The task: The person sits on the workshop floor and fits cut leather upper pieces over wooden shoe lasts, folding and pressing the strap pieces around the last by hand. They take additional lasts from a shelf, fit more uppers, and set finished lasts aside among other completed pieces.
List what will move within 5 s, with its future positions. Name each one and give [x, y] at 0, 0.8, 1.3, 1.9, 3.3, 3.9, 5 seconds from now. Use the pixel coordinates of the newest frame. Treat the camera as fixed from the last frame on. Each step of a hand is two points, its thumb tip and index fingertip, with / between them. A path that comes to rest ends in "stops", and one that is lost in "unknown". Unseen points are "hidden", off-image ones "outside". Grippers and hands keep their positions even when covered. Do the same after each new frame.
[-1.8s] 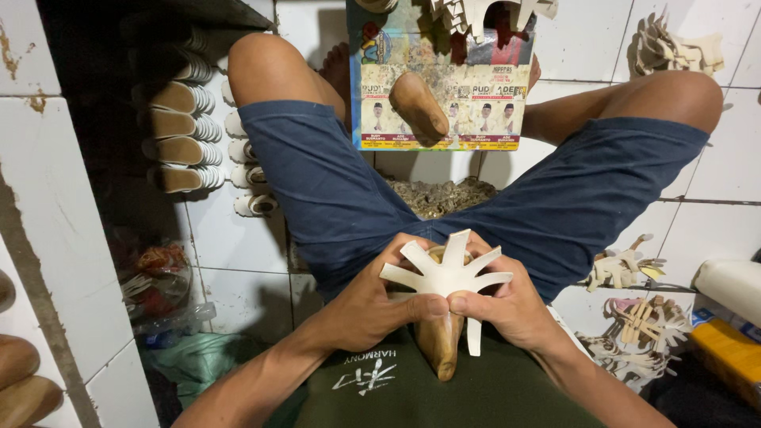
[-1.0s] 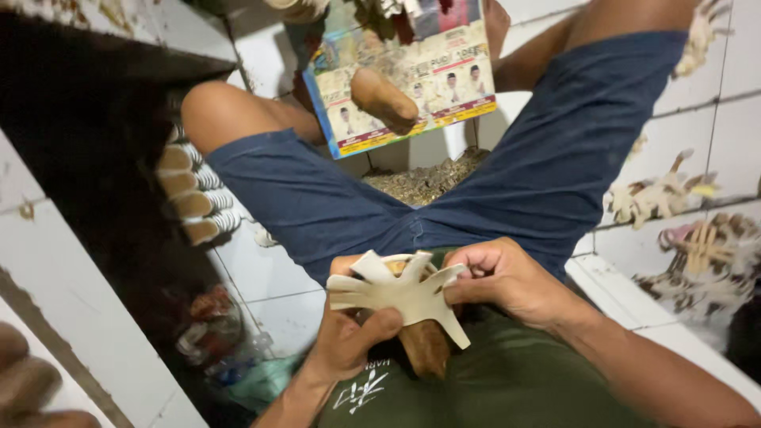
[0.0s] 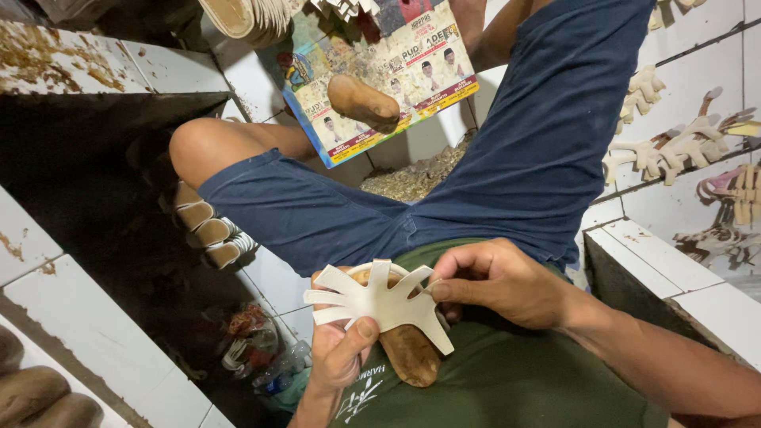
wooden shoe last with insole: [397, 333] [395, 343] [395, 350] [416, 325] [413, 282] [455, 305] [414, 310]
cream multi-strap leather toe upper: [383, 306] [379, 319] [379, 336] [409, 289] [407, 241] [461, 279] [413, 290]
left hand: [370, 323]/[356, 274] [365, 337]/[352, 286] [361, 358]/[348, 300] [388, 326]/[394, 261] [376, 259]/[387, 246] [415, 279]/[425, 278] [401, 309]/[375, 244]
right hand: [440, 289]/[436, 299] [421, 299]/[423, 308] [417, 313]/[407, 306] [425, 301]/[412, 268] [419, 259]/[398, 223] [491, 283]/[462, 249] [431, 311]/[410, 219]

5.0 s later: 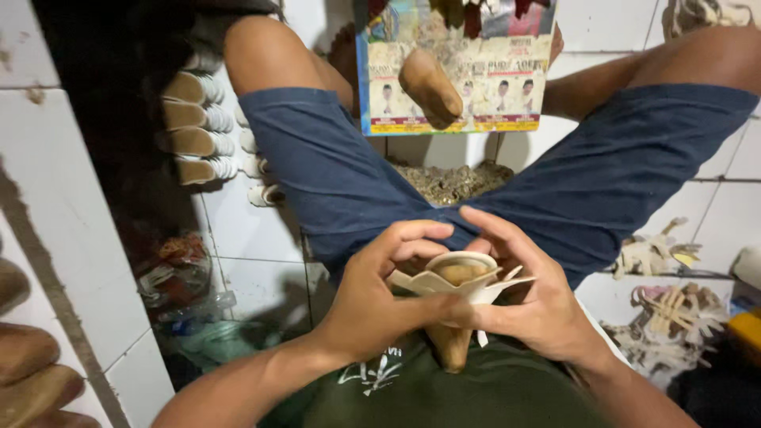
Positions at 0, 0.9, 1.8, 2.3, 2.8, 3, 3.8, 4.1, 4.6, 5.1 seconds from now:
wooden shoe last with insole: [455, 311] [454, 324] [449, 322] [453, 323] [451, 325] [452, 326] [454, 331] [438, 311] [430, 311] [445, 335]
cream multi-strap leather toe upper: [461, 291] [470, 299] [465, 297] [473, 301] [469, 308] [471, 306] [469, 334] [449, 291] [430, 292] [448, 326]
left hand: [458, 307]/[446, 233] [468, 310]/[459, 269] [462, 298]/[455, 262] [466, 310]/[455, 267] [461, 317]/[456, 273] [461, 322]/[457, 278] [460, 351]/[453, 301] [438, 297]/[437, 254] [408, 287]/[407, 249] [428, 333]/[439, 289]
right hand: [464, 318]/[470, 222] [473, 251]/[487, 261] [495, 255]/[496, 250] [475, 249]/[486, 256] [486, 268]/[489, 250] [495, 285]/[486, 259] [500, 346]/[478, 311] [518, 278]/[475, 238] [467, 263]/[460, 261] [480, 312]/[427, 224]

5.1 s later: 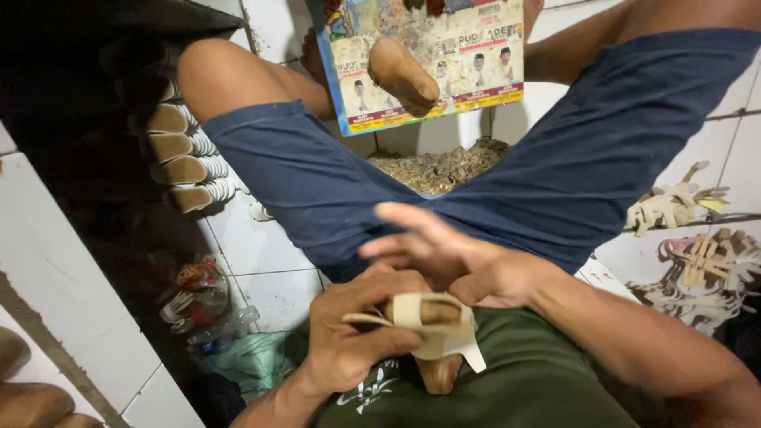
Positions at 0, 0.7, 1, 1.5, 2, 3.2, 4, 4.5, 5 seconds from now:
wooden shoe last with insole: [435, 341] [440, 322] [443, 330] [448, 324] [460, 327] [465, 350] [425, 145] [492, 47] [483, 49]
cream multi-strap leather toe upper: [435, 333] [443, 299] [446, 313] [462, 302] [472, 311] [473, 338] [420, 118] [496, 29] [488, 28]
left hand: [418, 341]/[424, 294] [425, 301]/[427, 258] [437, 321]/[435, 273] [450, 313]/[403, 201] [434, 283]/[446, 277] [457, 327]/[497, 270] [437, 139]/[438, 99] [529, 62]/outside [508, 14]/outside
right hand: [465, 315]/[400, 228] [469, 245]/[467, 253] [461, 273]/[459, 279] [489, 289]/[483, 171] [487, 316]/[490, 172] [490, 367]/[488, 222] [580, 160]/[586, 134] [706, 138]/[716, 133] [698, 166]/[724, 173]

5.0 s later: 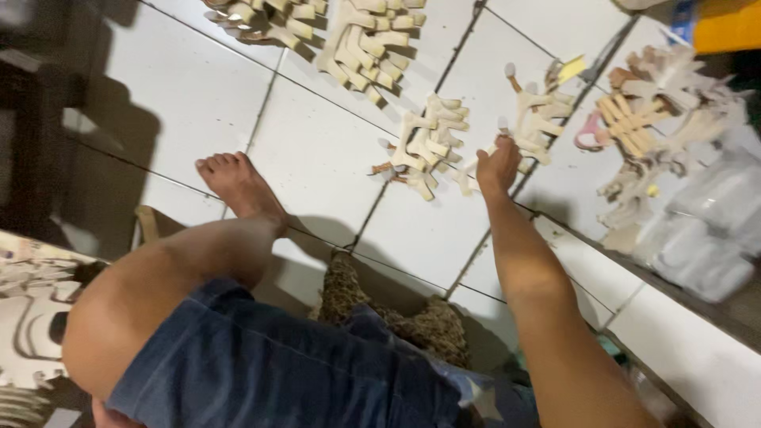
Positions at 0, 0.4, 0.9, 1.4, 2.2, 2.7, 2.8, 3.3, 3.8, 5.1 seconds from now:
wooden shoe last with insole: [162, 357] [164, 357] [166, 356] [166, 356] [166, 356] [166, 356] [166, 356] [166, 356] [166, 356] [176, 304]
cream multi-strap leather toe upper: [151, 339] [152, 336] [153, 334] [153, 334] [153, 334] [153, 334] [153, 334] [153, 334] [153, 334] [106, 253]
cream leather heel strap piece: [478, 170] [494, 194] [305, 310] [225, 406] outside outside outside outside [233, 369] hidden
left hand: [136, 339]/[93, 333] [109, 362]/[75, 351] outside outside outside outside outside outside outside outside
right hand: [471, 135]/[499, 118] [493, 160]/[507, 173] outside/[342, 405] outside outside outside outside outside outside outside

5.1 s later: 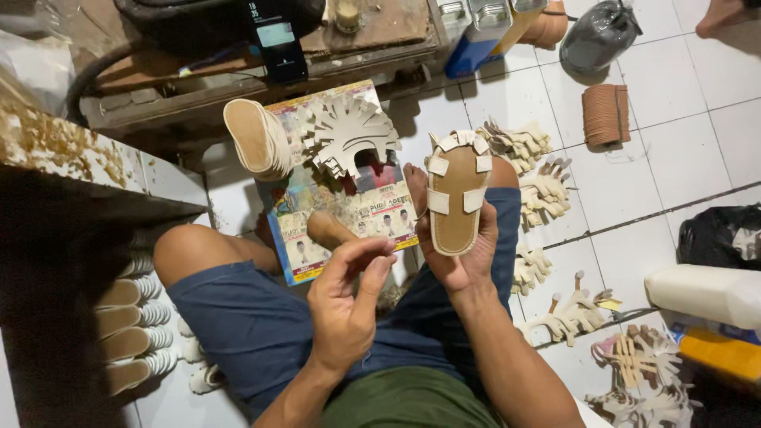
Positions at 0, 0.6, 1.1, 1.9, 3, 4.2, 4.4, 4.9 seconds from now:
wooden shoe last with insole: [457, 194] [395, 214] [367, 254] [332, 229] [363, 258] stops
cream multi-strap leather toe upper: [459, 152] [380, 186] [357, 226] [311, 216] [333, 245] [340, 251] stops
cream leather heel strap piece: hidden [440, 202] [408, 216] [378, 264] [373, 258] [379, 266] [383, 259] [377, 253]
left hand: [385, 261]/[385, 239] [364, 212]/[362, 192] [338, 255]/[346, 224] [298, 243]/[304, 221] [353, 278]/[320, 236] [369, 288]/[346, 242] [372, 276]/[349, 241] [362, 266]/[334, 235]
right hand: [484, 199]/[447, 173] [427, 239]/[433, 203] [417, 241]/[409, 231] [392, 291]/[392, 276] [374, 299]/[383, 261] [390, 292]/[396, 263] [386, 290]/[398, 252] [386, 283]/[389, 250]

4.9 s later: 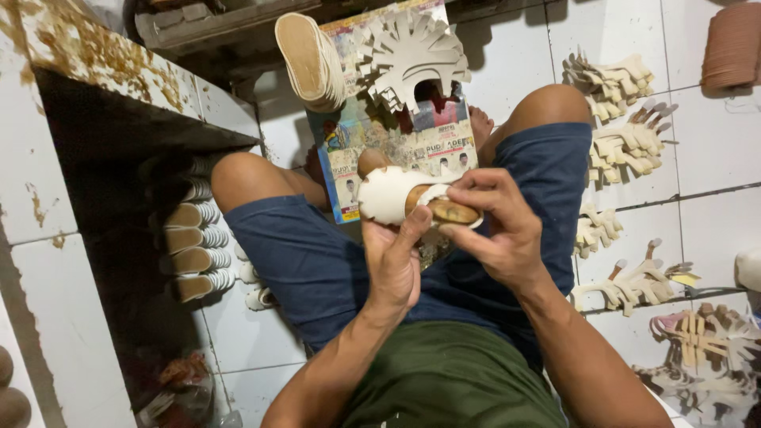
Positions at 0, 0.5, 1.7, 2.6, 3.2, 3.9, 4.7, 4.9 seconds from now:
wooden shoe last with insole: [423, 203] [425, 212] [589, 134] [551, 164] [556, 164] [580, 190] [584, 200] [576, 200]
cream multi-strap leather toe upper: [391, 195] [398, 199] [622, 131] [546, 180] [550, 180] [599, 192] [594, 216] [586, 215]
cream leather heel strap piece: [439, 197] [447, 210] [542, 133] [547, 148] [552, 148] [571, 183] [571, 193] [563, 194]
left hand: [422, 210]/[392, 174] [428, 235]/[404, 188] [551, 161]/[541, 140] [547, 167]/[540, 152] [551, 166]/[548, 158] [551, 206]/[578, 163] [549, 220]/[540, 200] [540, 221]/[531, 199]
right hand: [445, 231]/[454, 194] [455, 241]/[464, 212] [592, 179]/[621, 148] [575, 149]/[568, 145] [570, 156]/[578, 154] [559, 203]/[622, 137] [582, 176]/[592, 166] [575, 177]/[583, 160]

